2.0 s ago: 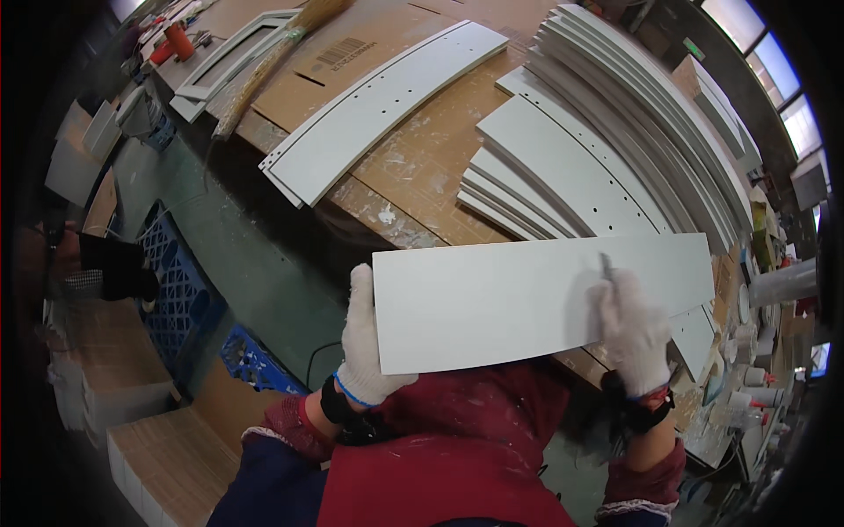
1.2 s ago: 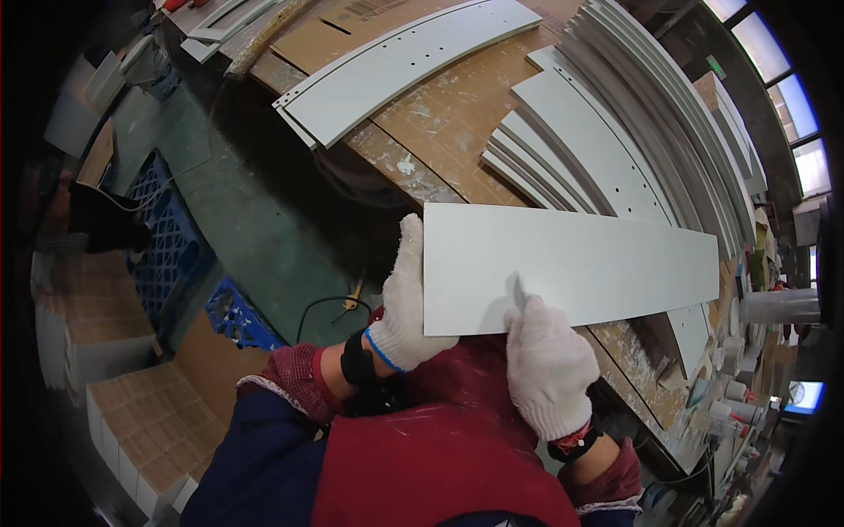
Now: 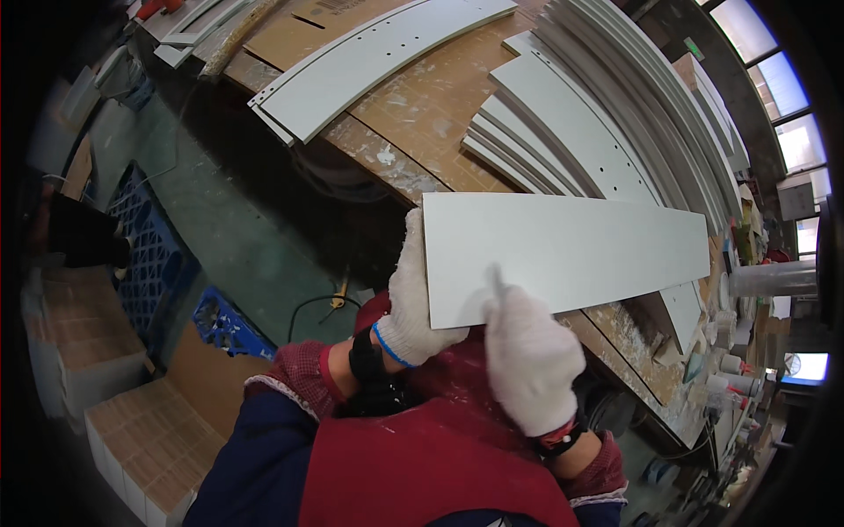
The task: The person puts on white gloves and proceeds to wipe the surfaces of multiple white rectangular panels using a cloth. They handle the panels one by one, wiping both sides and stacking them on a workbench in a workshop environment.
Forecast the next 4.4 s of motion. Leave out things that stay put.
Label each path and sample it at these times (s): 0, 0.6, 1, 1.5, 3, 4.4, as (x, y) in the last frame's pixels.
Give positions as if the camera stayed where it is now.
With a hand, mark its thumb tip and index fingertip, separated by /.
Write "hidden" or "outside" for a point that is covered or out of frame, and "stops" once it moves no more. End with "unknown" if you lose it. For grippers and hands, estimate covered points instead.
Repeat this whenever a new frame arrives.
white drilled panel: (570, 254) (579, 257) (574, 260) (548, 262) (595, 274) (612, 308)
small metal scraper blade: (497, 281) (368, 323) (563, 279) (678, 266) (605, 241) (625, 371)
left hand: (413, 214)/(472, 206) (422, 212)/(474, 208) (434, 237)/(476, 236) (339, 256)/(359, 247) (445, 256)/(499, 264) (380, 247)/(402, 215)
right hand: (497, 308)/(503, 311) (400, 351)/(407, 338) (563, 304)/(567, 290) (678, 279)/(682, 281) (587, 261)/(592, 257) (621, 383)/(615, 385)

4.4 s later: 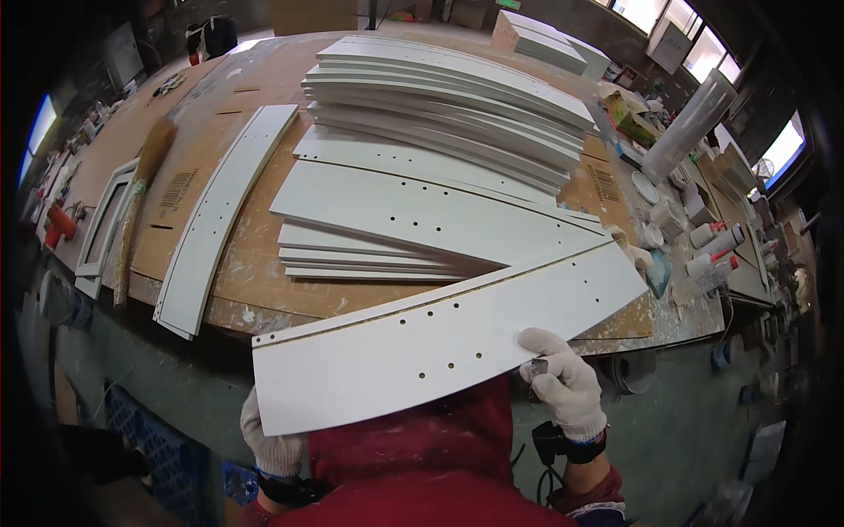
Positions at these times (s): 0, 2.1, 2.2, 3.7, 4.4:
white drilled panel: (455, 337) (215, 212) stops
white drilled panel: (422, 217) (422, 217) (422, 217) (448, 246) (451, 293)
small metal scraper blade: (537, 368) (474, 319) (477, 317) hidden (593, 223)
left hand: (265, 388)/(275, 355) (171, 327)/(176, 319) (171, 324)/(177, 317) (289, 269)/(285, 270) (314, 364)/(316, 355)
right hand: (537, 380)/(536, 384) (481, 335)/(478, 325) (483, 333)/(480, 324) (614, 233)/(613, 244) (599, 237)/(603, 242)

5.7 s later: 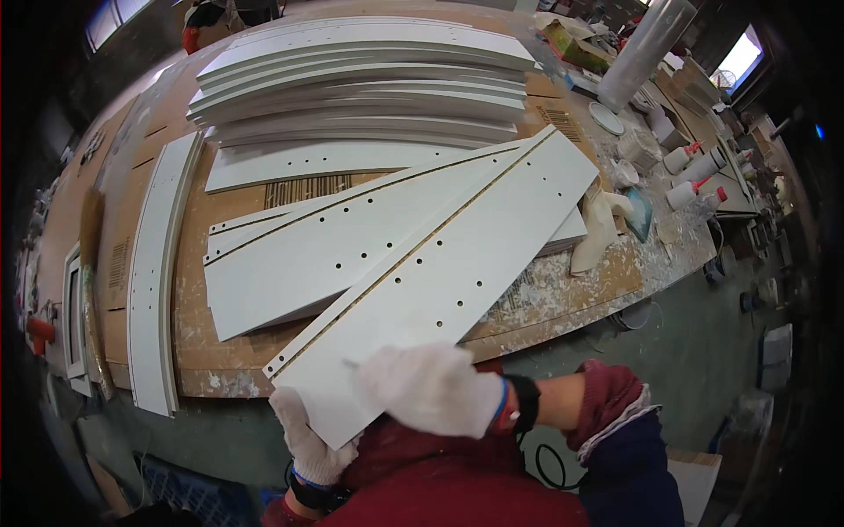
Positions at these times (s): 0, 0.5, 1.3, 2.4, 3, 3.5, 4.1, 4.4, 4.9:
white drilled panel: (446, 277) (437, 279) (417, 300) (412, 306) (414, 283) (441, 265) (423, 273) (433, 268) (431, 274)
small metal scraper blade: (353, 366) (552, 181) (380, 267) (472, 196) (400, 269) (478, 266) (540, 169) hidden hidden
left hand: (281, 404)/(311, 377) (306, 397)/(313, 386) (273, 374)/(315, 337) (348, 376)/(311, 341) (284, 385)/(290, 351) (320, 380)/(317, 361) (305, 387)/(297, 375) (299, 383)/(290, 378) (300, 378)/(293, 371)
right hand: (390, 365)/(398, 362) (550, 194)/(561, 194) (388, 283)/(402, 276) (472, 211)/(493, 211) (411, 303)/(426, 295) (483, 283)/(494, 285) (546, 180)/(555, 184) (607, 167)/(614, 169) (590, 149)/(596, 152)

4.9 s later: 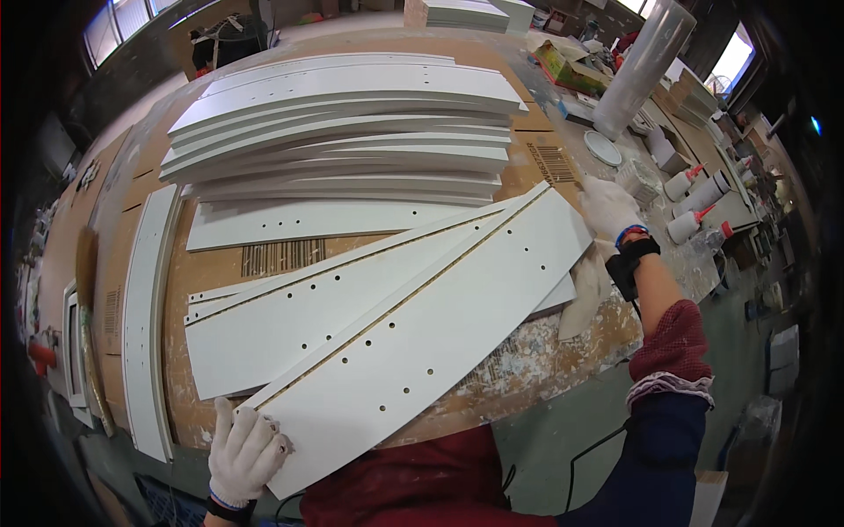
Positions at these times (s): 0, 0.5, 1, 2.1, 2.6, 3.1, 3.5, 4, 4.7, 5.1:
white drilled panel: (406, 345) (388, 342) (409, 358) (392, 355) (386, 358) (395, 360) (397, 357) (382, 368) (361, 397) (361, 391)
small metal scraper blade: hidden hidden (383, 449) (453, 301) (468, 237) (521, 217) (553, 204) (527, 228) (375, 322) (323, 374)
left hand: (281, 445)/(273, 441) (241, 467)/(233, 449) (253, 467)/(278, 454) (221, 478)/(238, 469) (230, 481)/(241, 464) (230, 474)/(237, 452) (227, 473)/(234, 458) (230, 472)/(241, 457) (245, 455)/(280, 424) (319, 465)/(300, 434)
right hand: (581, 192)/(588, 193) (619, 200)/(623, 214) (416, 448)/(416, 440) (473, 315)/(484, 305) (478, 265)/(486, 249) (551, 199)/(561, 197) (546, 215)/(557, 213) (526, 240)/(540, 236) (388, 356)/(399, 349) (308, 425)/(303, 419)

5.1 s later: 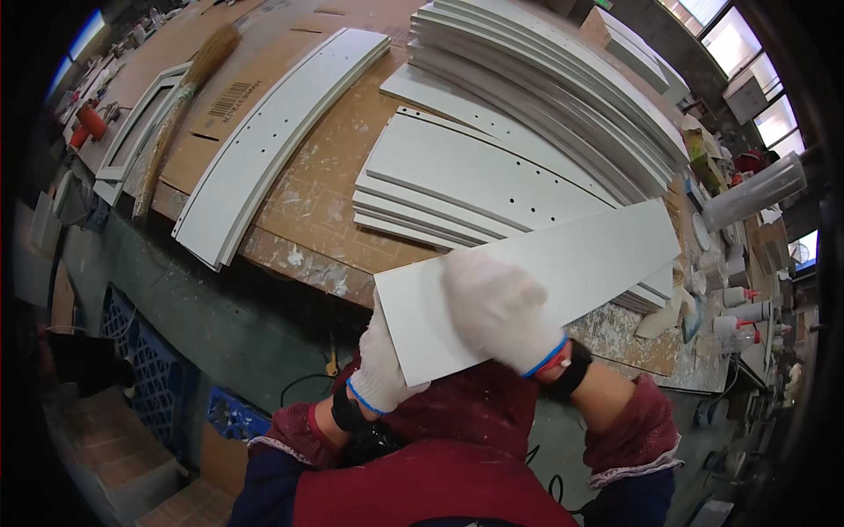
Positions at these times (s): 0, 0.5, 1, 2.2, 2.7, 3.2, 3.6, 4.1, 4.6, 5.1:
white drilled panel: (543, 279) (549, 284) (550, 281) (548, 283) (557, 282) (546, 279) (504, 298) (499, 305) (499, 305) (507, 300)
small metal scraper blade: (506, 253) (417, 275) hidden hidden hidden (534, 311) (661, 262) (624, 263) (639, 304) (608, 327)
left hand: (447, 335)/(433, 299) (397, 310)/(443, 280) (417, 314)/(449, 288) (396, 286)/(434, 272) (420, 295)/(423, 279) (390, 327)/(403, 317) (297, 339)/(301, 333) (280, 335)/(293, 310) (281, 336)/(290, 316) (296, 333)/(303, 327)
right hand: (468, 289)/(468, 281) (447, 305)/(458, 293) (435, 300)/(433, 287) (426, 407)/(429, 407) (418, 413)/(424, 409) (546, 333)/(554, 332) (662, 273)/(664, 278) (635, 281)/(637, 277) (641, 324)/(650, 305) (609, 339)/(612, 333)

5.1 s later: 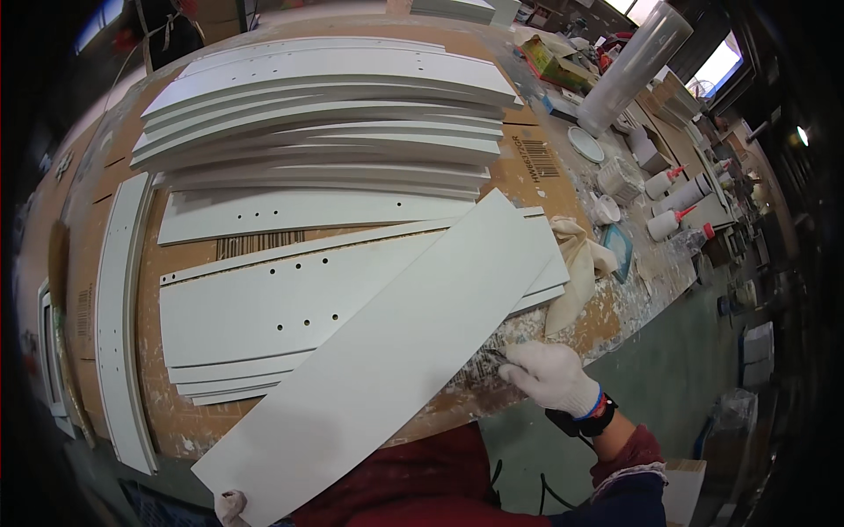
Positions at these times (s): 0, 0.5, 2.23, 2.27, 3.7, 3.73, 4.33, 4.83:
white drilled panel: (393, 356) (392, 359) (337, 410) (330, 412) (250, 425) (234, 421) (101, 368) (107, 354)
small metal scraper blade: (496, 354) (488, 290) hidden hidden (584, 285) (584, 285) hidden hidden
left hand: (233, 492)/(237, 482) (225, 496)/(227, 491) (240, 489)/(241, 472) (241, 492)/(242, 474) (216, 508)/(219, 482) (213, 511)/(214, 484) (155, 507)/(144, 483) (128, 462)/(151, 458)
right hand: (501, 369)/(506, 357) (500, 306)/(503, 294) (540, 275)/(531, 223) (527, 276)/(512, 215) (543, 271)/(576, 220) (504, 246)/(532, 178) (413, 285)/(386, 252) (435, 303)/(424, 264)

